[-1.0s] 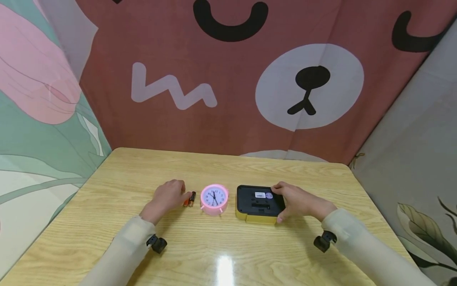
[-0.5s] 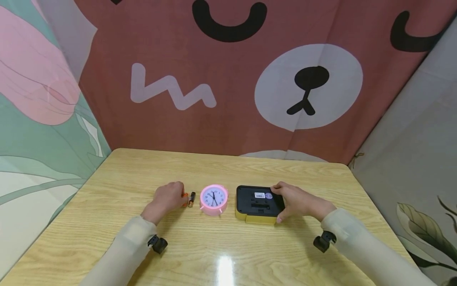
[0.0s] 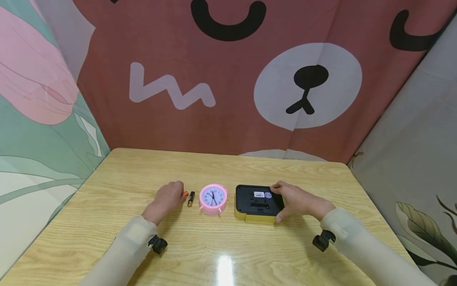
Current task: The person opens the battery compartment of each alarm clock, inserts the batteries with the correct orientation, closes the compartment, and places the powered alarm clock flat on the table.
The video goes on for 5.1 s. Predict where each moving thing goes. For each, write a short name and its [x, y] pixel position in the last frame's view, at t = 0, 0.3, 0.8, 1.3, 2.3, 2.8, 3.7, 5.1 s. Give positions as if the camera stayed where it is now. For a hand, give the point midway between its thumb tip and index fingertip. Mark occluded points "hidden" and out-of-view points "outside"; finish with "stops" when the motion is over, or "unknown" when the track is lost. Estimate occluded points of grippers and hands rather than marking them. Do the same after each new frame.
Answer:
orange battery: [185, 195] [186, 189] [190, 182] [205, 179] [225, 182] [238, 186] [250, 190] [261, 200]
left hand: [184, 197] [185, 193] [191, 186] [208, 184] [229, 188] [241, 192] [254, 195] [264, 204]

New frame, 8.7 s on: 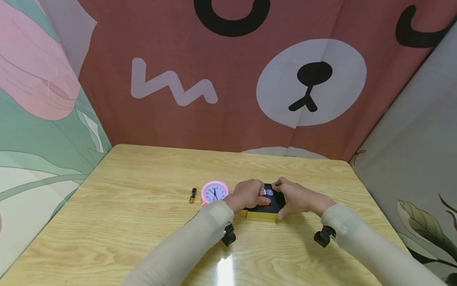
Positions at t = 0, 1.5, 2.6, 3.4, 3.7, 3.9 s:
left hand: [267, 201] [266, 201] [262, 191] [251, 188] [253, 195] [251, 197]

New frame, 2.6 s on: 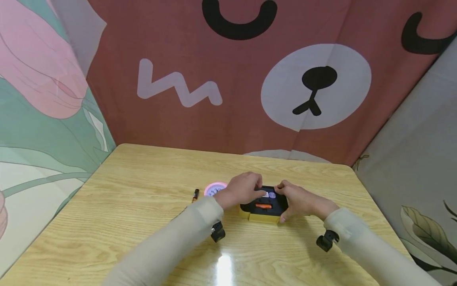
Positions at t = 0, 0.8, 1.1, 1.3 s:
left hand: [265, 193] [254, 191] [255, 197] [254, 199]

